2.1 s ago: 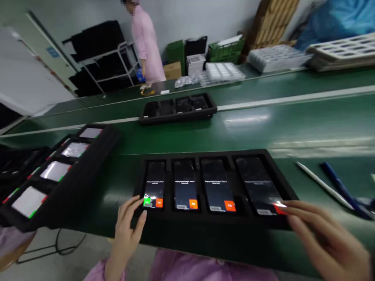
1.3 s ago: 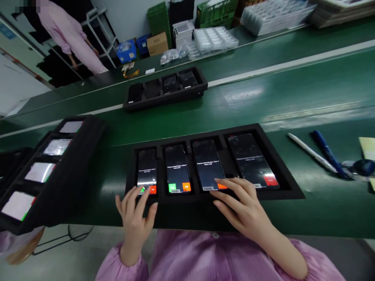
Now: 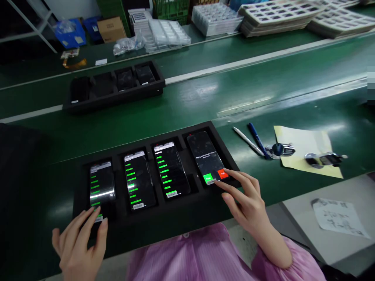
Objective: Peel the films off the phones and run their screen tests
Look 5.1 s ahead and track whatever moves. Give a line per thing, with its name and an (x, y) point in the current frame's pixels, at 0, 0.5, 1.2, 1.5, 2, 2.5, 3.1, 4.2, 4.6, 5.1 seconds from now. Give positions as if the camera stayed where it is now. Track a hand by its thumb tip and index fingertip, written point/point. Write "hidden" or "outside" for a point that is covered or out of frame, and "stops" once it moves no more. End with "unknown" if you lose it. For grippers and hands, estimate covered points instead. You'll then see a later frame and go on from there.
left hand: (104, 222)/(99, 207) (93, 182)/(93, 171) (108, 187)/(110, 176) (94, 186)/(92, 175) (97, 186)/(97, 177) (124, 180)/(125, 169) (131, 177)/(131, 168) (105, 160)/(106, 156) (137, 156)/(135, 161) (174, 158)/(172, 155)
right hand: (225, 189)/(216, 182) (204, 148)/(199, 139) (192, 153)/(190, 149) (196, 152)/(194, 145) (186, 154)/(184, 147) (162, 162)/(160, 156) (166, 161)/(162, 152) (197, 132)/(196, 132) (191, 142)/(193, 145) (212, 171)/(211, 174)

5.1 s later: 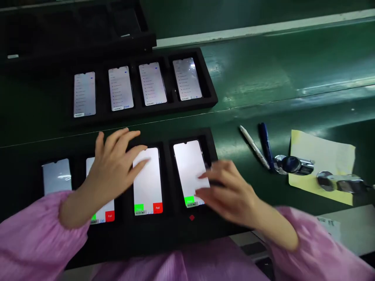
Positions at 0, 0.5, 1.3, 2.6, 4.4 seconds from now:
clear screen film: (192, 173) (190, 210) (186, 150) (191, 166) (191, 166)
clear screen film: (148, 181) (148, 181) (148, 181) (135, 248) (155, 180)
clear screen film: (101, 191) (101, 191) (101, 191) (101, 191) (78, 242)
left hand: (149, 164)/(149, 156) (164, 221)/(174, 229) (140, 149)/(136, 149) outside/(113, 277) (6, 278)/(34, 273)

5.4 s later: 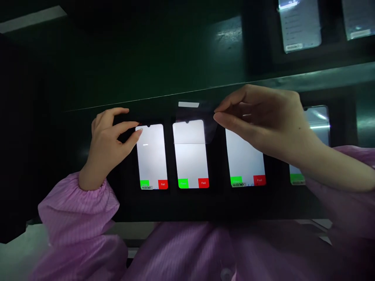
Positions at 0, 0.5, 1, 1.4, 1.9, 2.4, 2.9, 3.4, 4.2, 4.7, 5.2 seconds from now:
clear screen film: (192, 124) (185, 146) (185, 154) stops
clear screen film: (152, 157) (152, 157) (120, 187) (121, 173) (123, 169) (139, 168) (149, 160) (142, 127) (145, 162) (145, 157) (145, 157)
left hand: (139, 130)/(139, 126) (136, 146)/(138, 146) (95, 182)/(100, 189) (97, 155)/(104, 160) (103, 150)/(107, 151) (117, 165)/(117, 165) (114, 144)/(112, 127) (113, 137)/(117, 131) (114, 167)/(119, 159) (140, 198)/(140, 186) (158, 187)/(152, 175)
right hand: (215, 117)/(220, 118) (202, 146)/(203, 143) (165, 208)/(152, 205) (160, 208)/(165, 205) (161, 203)/(166, 202) (158, 196)/(161, 196) (156, 178)/(158, 184) (148, 120)/(150, 118) (157, 168)/(154, 159) (234, 208)/(226, 188) (310, 194)/(292, 175)

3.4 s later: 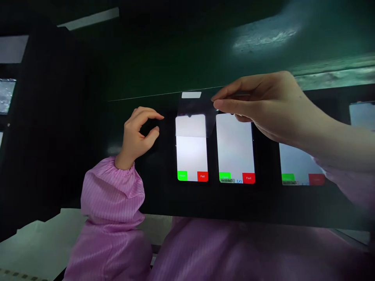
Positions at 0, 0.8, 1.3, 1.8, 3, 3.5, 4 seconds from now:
clear screen film: (193, 116) (190, 152) (187, 149) stops
left hand: (156, 126)/(162, 120) (160, 156)/(167, 147) (177, 193)/(179, 180) (200, 182)/(198, 168) (215, 160)/(207, 141) (206, 154)/(197, 135) (206, 186)/(194, 162)
right hand: (210, 106)/(211, 104) (219, 157)/(203, 150) (313, 209)/(291, 186) outside outside/(361, 131) outside outside

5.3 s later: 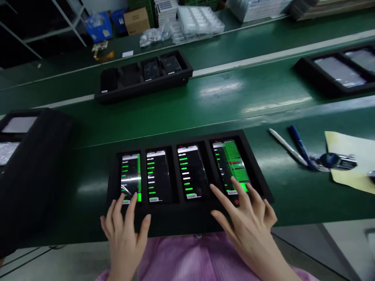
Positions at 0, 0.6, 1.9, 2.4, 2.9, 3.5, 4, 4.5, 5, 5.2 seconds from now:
left hand: (144, 215)/(136, 195) (153, 169)/(148, 159) (128, 199)/(119, 187) (127, 200)/(123, 190) (127, 200)/(127, 191) (128, 201)/(125, 192) (128, 199)/(126, 191) (142, 193)/(136, 179) (154, 194)/(148, 178) (154, 203)/(151, 189)
right hand: (216, 207)/(212, 189) (200, 167)/(201, 153) unknown

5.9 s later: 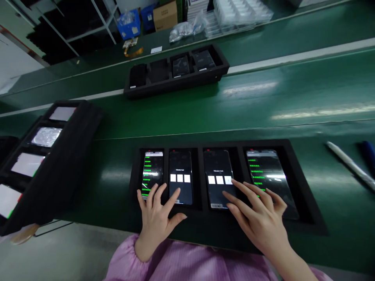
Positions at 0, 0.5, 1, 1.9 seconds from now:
left hand: (184, 213)/(178, 189) (181, 210)/(178, 190) (181, 209)/(178, 190) (165, 207)/(160, 191)
right hand: (229, 200)/(224, 193) (231, 197)/(226, 187) (237, 196)/(231, 181) (297, 216)/(285, 199)

